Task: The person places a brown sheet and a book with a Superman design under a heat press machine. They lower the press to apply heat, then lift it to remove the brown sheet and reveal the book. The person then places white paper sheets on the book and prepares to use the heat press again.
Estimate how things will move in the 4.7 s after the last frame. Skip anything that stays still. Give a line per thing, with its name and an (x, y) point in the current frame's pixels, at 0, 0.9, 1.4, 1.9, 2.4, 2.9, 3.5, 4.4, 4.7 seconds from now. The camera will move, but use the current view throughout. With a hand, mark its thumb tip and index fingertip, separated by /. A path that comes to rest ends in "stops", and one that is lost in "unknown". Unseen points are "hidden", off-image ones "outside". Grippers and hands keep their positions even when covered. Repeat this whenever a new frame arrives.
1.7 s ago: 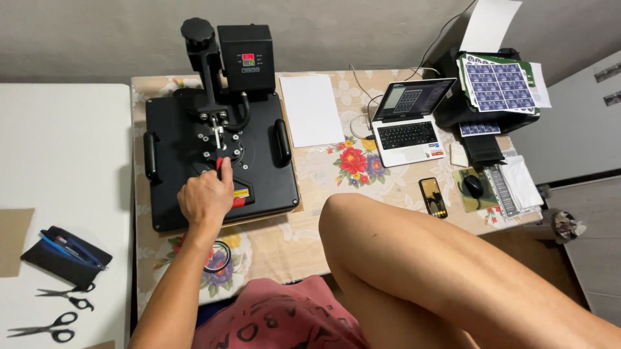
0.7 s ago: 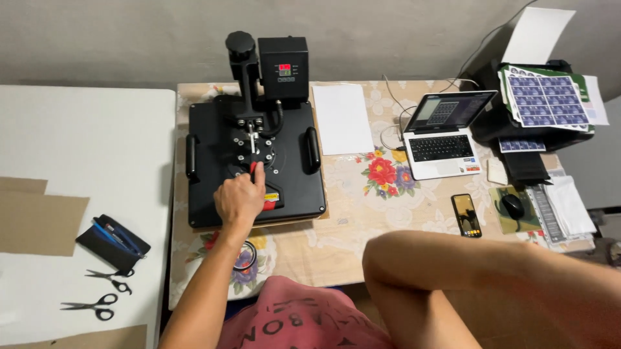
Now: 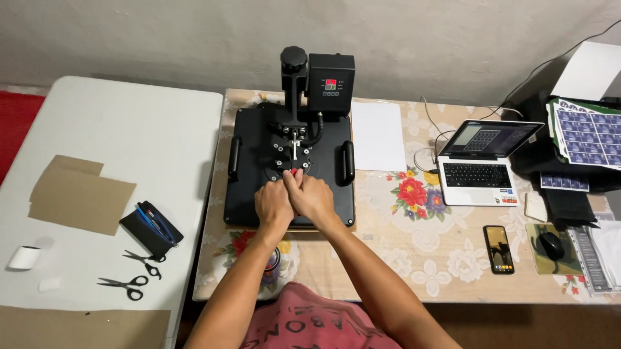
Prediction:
left hand: (296, 195)/(290, 197) (272, 180)/(275, 188) (364, 297)/(367, 299) (356, 301)/(358, 295) (334, 284)/(337, 290) (344, 294)/(348, 289) (361, 305)/(364, 289) (352, 294)/(360, 274) (329, 301)/(312, 281)

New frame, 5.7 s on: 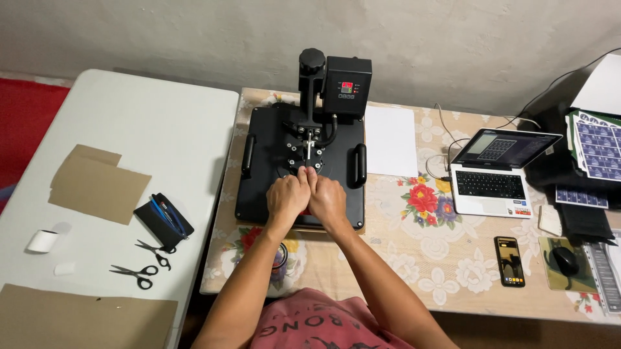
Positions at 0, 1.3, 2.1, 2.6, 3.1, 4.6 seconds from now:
left hand: (304, 169)/(298, 190) (295, 183)/(301, 190) (300, 187)/(302, 190) stops

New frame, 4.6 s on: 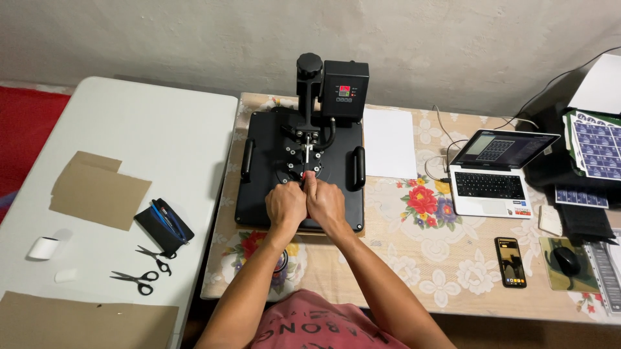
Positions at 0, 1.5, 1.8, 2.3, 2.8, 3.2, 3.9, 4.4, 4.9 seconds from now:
black heat press with red handle: (304, 157) (302, 158) (302, 159) (303, 157) (305, 161) (306, 165) (300, 161) (294, 162) (289, 161)
glossy brown sheet: (307, 234) (307, 234) (307, 234) (307, 234) (307, 234) (307, 234) (308, 233) (297, 233) (285, 235)
left hand: (298, 192)/(300, 196) (297, 194)/(300, 198) (297, 186)/(301, 194) (314, 195)/(303, 177) (320, 87)/(305, 92) (323, 61)/(294, 76) (255, 146)/(239, 148) (244, 151)/(235, 153) (239, 150)/(228, 154)
right hand: (309, 171)/(307, 199) (309, 171)/(308, 200) (306, 167)/(307, 199) (322, 194)/(323, 164) (330, 89)/(330, 107) (343, 82)/(349, 101) (358, 228)/(358, 229) (358, 232)/(357, 233) (334, 246)/(329, 247)

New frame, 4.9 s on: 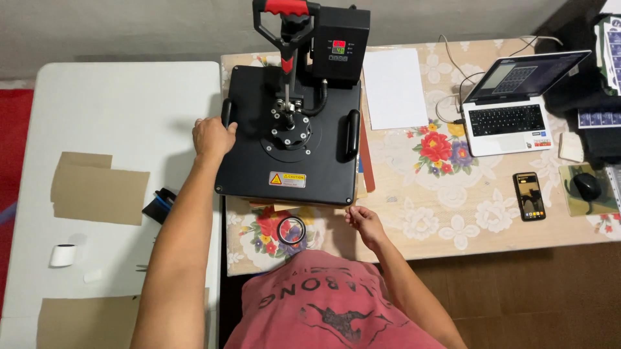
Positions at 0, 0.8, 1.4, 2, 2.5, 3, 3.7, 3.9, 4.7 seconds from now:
black heat press with red handle: (290, 126) (269, 113) (276, 192) stops
glossy brown sheet: (301, 206) (348, 181) (442, 223) (459, 206) (453, 200) (442, 202) (446, 210) stops
flat board with blue Superman design: hidden (346, 110) (346, 110) (315, 153) (322, 166) (317, 184) (313, 204) (311, 204) (327, 209)
white transfer paper strip with blue lettering: hidden hidden (321, 155) (320, 155) (327, 161) (323, 181) (321, 202) (320, 202) (334, 207)
left hand: (234, 123)/(223, 129) (211, 91)/(197, 88) (185, 79)/(179, 82) (282, 206)/(285, 207) (308, 228)/(309, 232) (307, 262)/(309, 263) (300, 282)/(303, 284) (298, 280)/(300, 282) (304, 280)/(302, 281)
right hand: (351, 207)/(346, 209) (404, 225)/(399, 228) (523, 246)/(519, 250) (513, 171)/(507, 177) (508, 143)/(504, 149) (442, 144)/(445, 144) (371, 247)/(380, 241) (368, 250)/(376, 254) (386, 250)/(392, 246)

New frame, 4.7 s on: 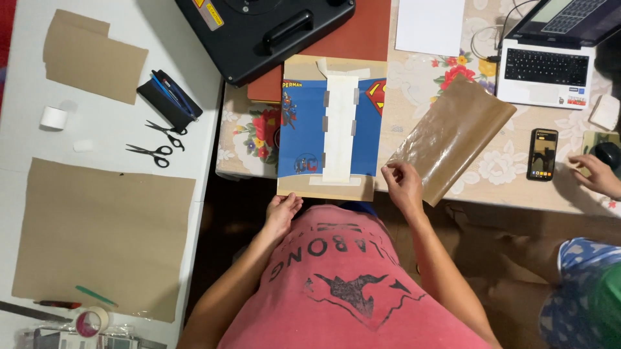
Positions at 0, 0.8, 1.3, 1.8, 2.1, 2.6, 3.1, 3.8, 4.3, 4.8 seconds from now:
white transfer paper strip with blue lettering: (339, 127) (340, 137) (344, 132) (355, 135) (364, 147) (372, 158) (383, 175) (420, 187) (527, 195) (568, 176)
left hand: (294, 192)/(292, 194) (300, 193)/(296, 197) (302, 194)/(299, 199) (304, 196)/(302, 201) (303, 197)/(303, 202) (306, 199)/(306, 204) stops
right hand: (382, 168)/(389, 167) (329, 75)/(335, 72) (340, 67)/(349, 69) (379, 137)/(385, 136) (374, 181)/(387, 167) (374, 206)/(385, 182) (393, 226)/(399, 210) (474, 225)/(478, 219) (612, 219)/outside (610, 191)/outside

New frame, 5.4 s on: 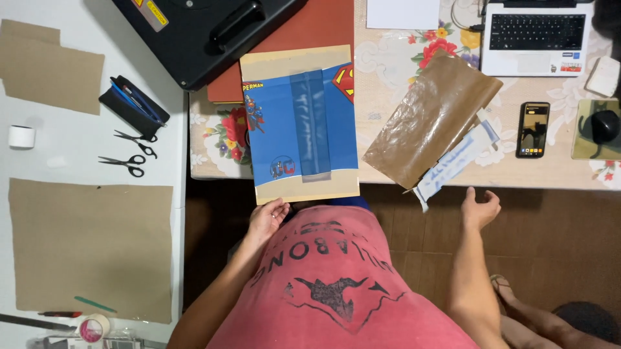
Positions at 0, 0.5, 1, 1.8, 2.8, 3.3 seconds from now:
flat board with blue Superman design: (301, 124) (304, 125) (307, 129) (353, 136) (276, 123) (290, 153)
left hand: (283, 199)/(281, 201) (284, 197)/(285, 202) (270, 201)/(262, 200) (308, 219)/(313, 212) (285, 207)/(279, 210) (300, 227)/(294, 227)
right hand: (469, 188)/(489, 191) (354, 174)/(362, 192) (347, 197)/(358, 210) (361, 223)/(370, 244) (319, 187)/(334, 184) (322, 227)/(331, 225)

